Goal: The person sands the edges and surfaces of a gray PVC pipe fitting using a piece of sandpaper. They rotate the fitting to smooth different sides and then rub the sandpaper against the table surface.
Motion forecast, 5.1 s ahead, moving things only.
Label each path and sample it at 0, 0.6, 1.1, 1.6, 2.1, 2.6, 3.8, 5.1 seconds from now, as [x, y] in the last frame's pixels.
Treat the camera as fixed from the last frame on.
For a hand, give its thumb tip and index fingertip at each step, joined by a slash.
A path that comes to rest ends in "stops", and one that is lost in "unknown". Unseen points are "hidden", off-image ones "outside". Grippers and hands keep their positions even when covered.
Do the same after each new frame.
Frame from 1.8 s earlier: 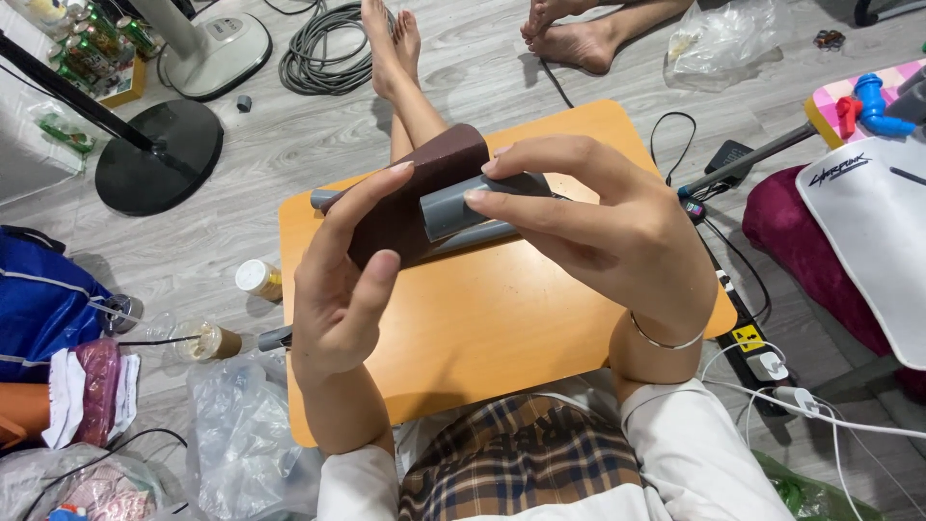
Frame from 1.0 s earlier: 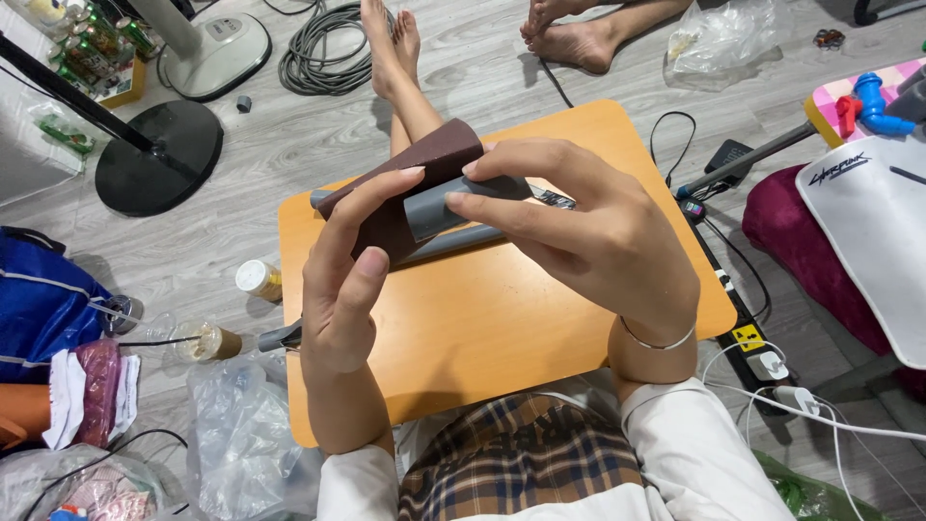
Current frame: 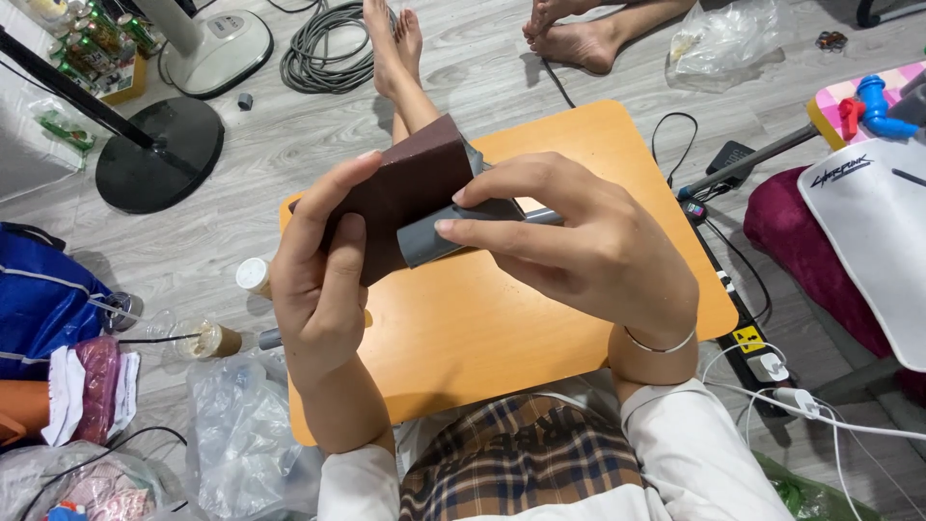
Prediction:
short gray PVC pipe piece: [459, 230] [456, 261] [456, 249] [462, 249] [486, 255] [485, 247] [484, 247] [482, 268]
dark brown sandpaper sheet: [394, 200] [391, 207] [385, 199] [389, 198] [403, 196] [409, 197] [416, 185] [395, 179]
left hand: [355, 237]/[366, 166] [339, 238]/[340, 176] [391, 240]/[377, 188] [407, 244]/[381, 179] [432, 276]/[376, 173] [446, 282]/[375, 160] [456, 267]/[379, 149] [391, 241]/[386, 230]
right hand: [483, 248]/[451, 230] [495, 280]/[454, 268] [491, 271]/[455, 248] [499, 274]/[456, 250] [504, 282]/[480, 244] [500, 276]/[479, 230] [500, 275]/[479, 229] [501, 298]/[480, 254]

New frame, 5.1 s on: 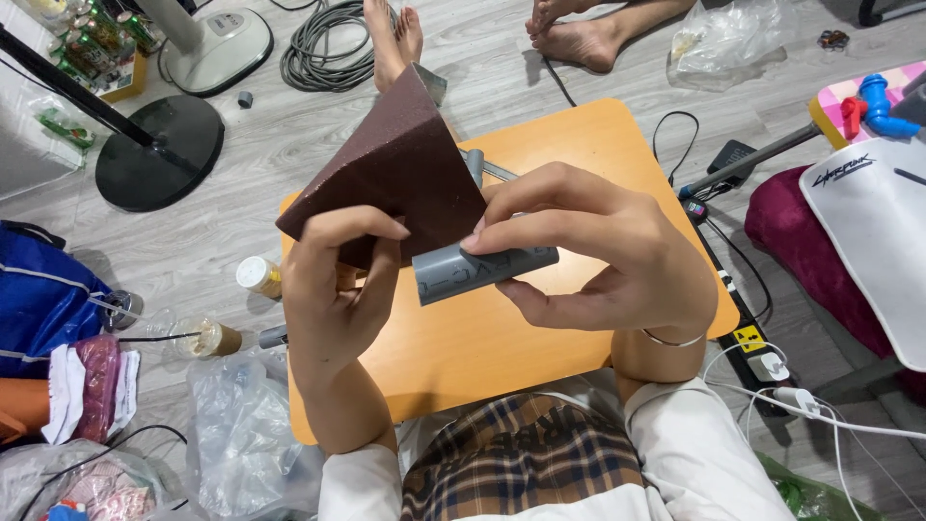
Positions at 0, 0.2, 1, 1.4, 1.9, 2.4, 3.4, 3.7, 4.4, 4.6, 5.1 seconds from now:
short gray PVC pipe piece: [485, 266] [483, 272] [466, 282] [476, 313] [490, 370] [513, 332] [505, 288] [508, 283] [502, 264] [493, 257] [496, 257]
dark brown sandpaper sheet: [396, 177] [396, 174] [409, 167] [419, 176] [428, 190] [438, 193] [419, 246] [404, 269] [402, 272] [394, 269] [402, 273]
left hand: [392, 239]/[387, 228] [397, 229]/[409, 208] [428, 220]/[415, 207] [458, 245]/[418, 209] [482, 293]/[423, 220] [463, 271]/[430, 215] [409, 274]/[397, 216] [403, 264]/[385, 227] [404, 278]/[386, 220] [398, 269]/[380, 215] [413, 265]/[398, 211]
right hand: [503, 297]/[482, 252] [505, 300]/[480, 256] [492, 302]/[462, 267] [499, 332]/[472, 305] [513, 379]/[486, 365] [535, 353]/[518, 312] [473, 323]/[488, 280] [466, 299]/[484, 272] [465, 307]/[480, 258] [460, 302]/[474, 254] [463, 297]/[476, 256]

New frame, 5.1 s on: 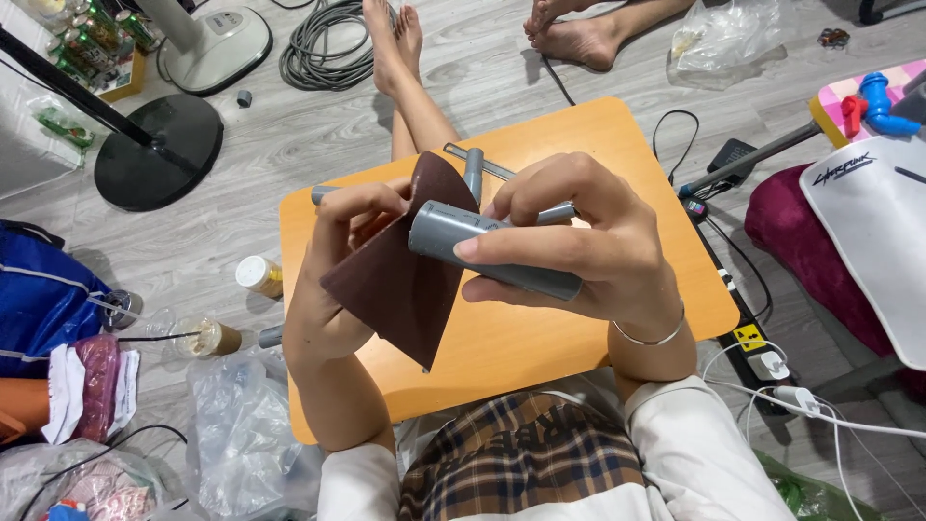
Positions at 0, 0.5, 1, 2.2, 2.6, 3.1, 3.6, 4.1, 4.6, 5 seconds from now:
short gray PVC pipe piece: [495, 255] [493, 243] [499, 239] [479, 248] [465, 263] [502, 242] [477, 252] [483, 288] [504, 290] [493, 263]
dark brown sandpaper sheet: [401, 271] [411, 278] [422, 287] [363, 255] [343, 250] [411, 266] [384, 248] [406, 252] [399, 248] [409, 228]
left hand: [412, 263]/[398, 208] [410, 276]/[405, 207] [422, 272]/[420, 212] [338, 238]/[321, 207] [329, 230]/[296, 213] [419, 275]/[400, 215] [436, 278]/[373, 199] [384, 273]/[417, 222] [402, 385]/[397, 230] [390, 244]/[405, 192]
right hand: [462, 295]/[475, 254] [460, 280]/[472, 238] [463, 271]/[478, 229] [469, 287]/[448, 233] [469, 291]/[434, 248] [487, 281]/[477, 225] [490, 285]/[464, 227] [460, 332]/[451, 264] [467, 328]/[480, 272] [475, 282]/[482, 245]

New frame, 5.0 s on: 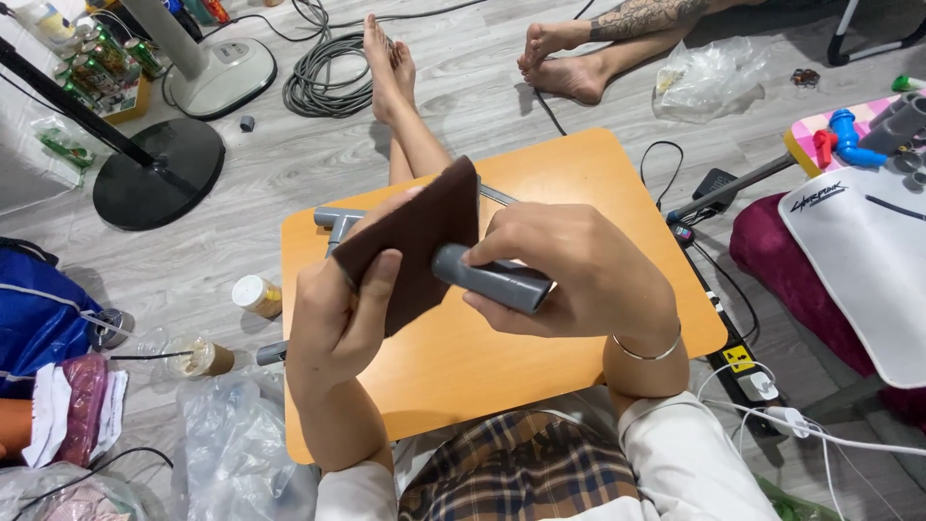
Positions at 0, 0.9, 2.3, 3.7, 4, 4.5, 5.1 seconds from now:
short gray PVC pipe piece: [492, 279] [457, 278] [489, 314] [486, 343] [484, 355] [480, 322] [478, 340]
dark brown sandpaper sheet: [414, 246] [413, 226] [483, 352] [471, 362] [468, 351] [482, 356] [472, 360]
left hand: [396, 261]/[411, 213] [389, 241]/[405, 204] [468, 303]/[465, 294] stops
right hand: [475, 298]/[483, 263] [441, 287]/[451, 267] [472, 327]/[476, 312] [461, 356]/[476, 348] [466, 362]/[481, 349] [460, 332]/[473, 319] [458, 351]/[473, 340]

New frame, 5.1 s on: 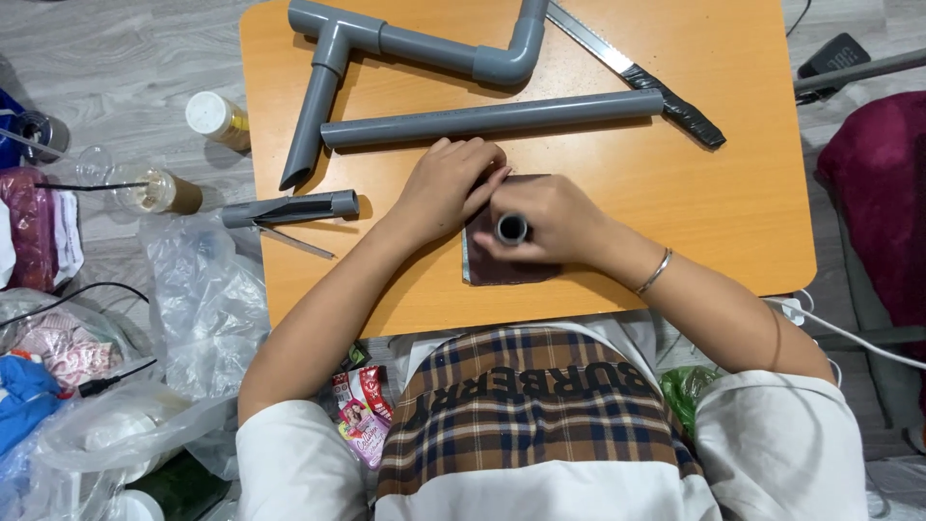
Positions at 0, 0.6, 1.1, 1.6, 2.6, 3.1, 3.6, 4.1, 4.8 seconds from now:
short gray PVC pipe piece: [511, 227] [516, 231] [504, 224] [506, 192] [518, 178] [495, 194] [498, 191] [496, 202] [504, 190]
dark brown sandpaper sheet: [496, 249] [492, 249] [502, 249] [506, 234] [507, 225] [503, 233] stops
left hand: [501, 172]/[499, 166] [499, 172]/[497, 166] [501, 171]/[498, 166] [494, 174]/[492, 159] [488, 161]/[494, 147] [485, 171]/[483, 164] [484, 171]/[493, 147] stops
right hand: [484, 238]/[503, 226] [489, 238]/[510, 229] [478, 234]/[494, 216] [481, 195]/[501, 183] [485, 189]/[498, 184] [465, 199]/[478, 193] [469, 203]/[486, 201] [464, 219]/[480, 211] [476, 186]/[492, 189]

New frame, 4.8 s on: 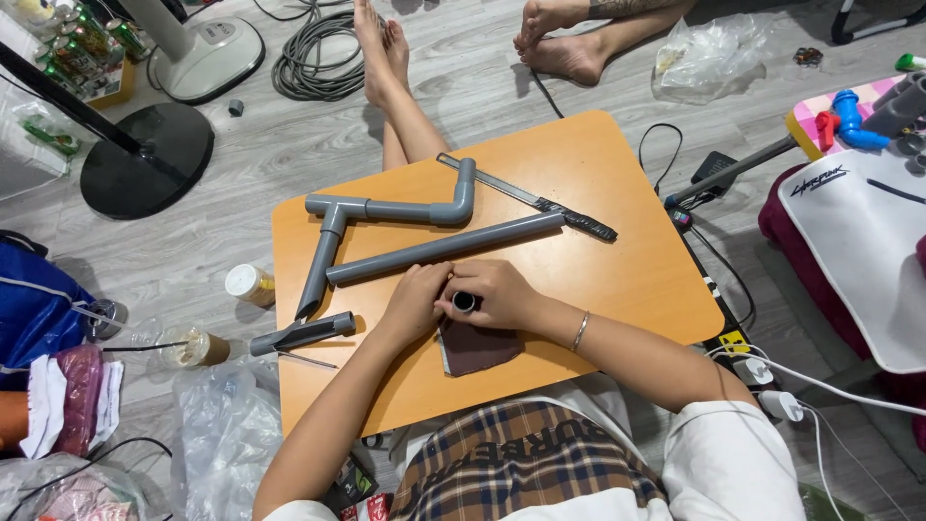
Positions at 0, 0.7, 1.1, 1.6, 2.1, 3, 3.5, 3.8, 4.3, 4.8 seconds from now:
short gray PVC pipe piece: [464, 301] [457, 318] [458, 319] [462, 301] [464, 323] [463, 316] [460, 307] [465, 303] [467, 302] [462, 314]
right hand: [441, 302]/[455, 302] [432, 332]/[451, 327] [435, 336]/[453, 332] [440, 296]/[457, 295] [433, 336]/[448, 326] [439, 329]/[458, 322] [435, 318]/[455, 313] [439, 317]/[460, 313] [443, 315]/[460, 309] [439, 328]/[459, 320]

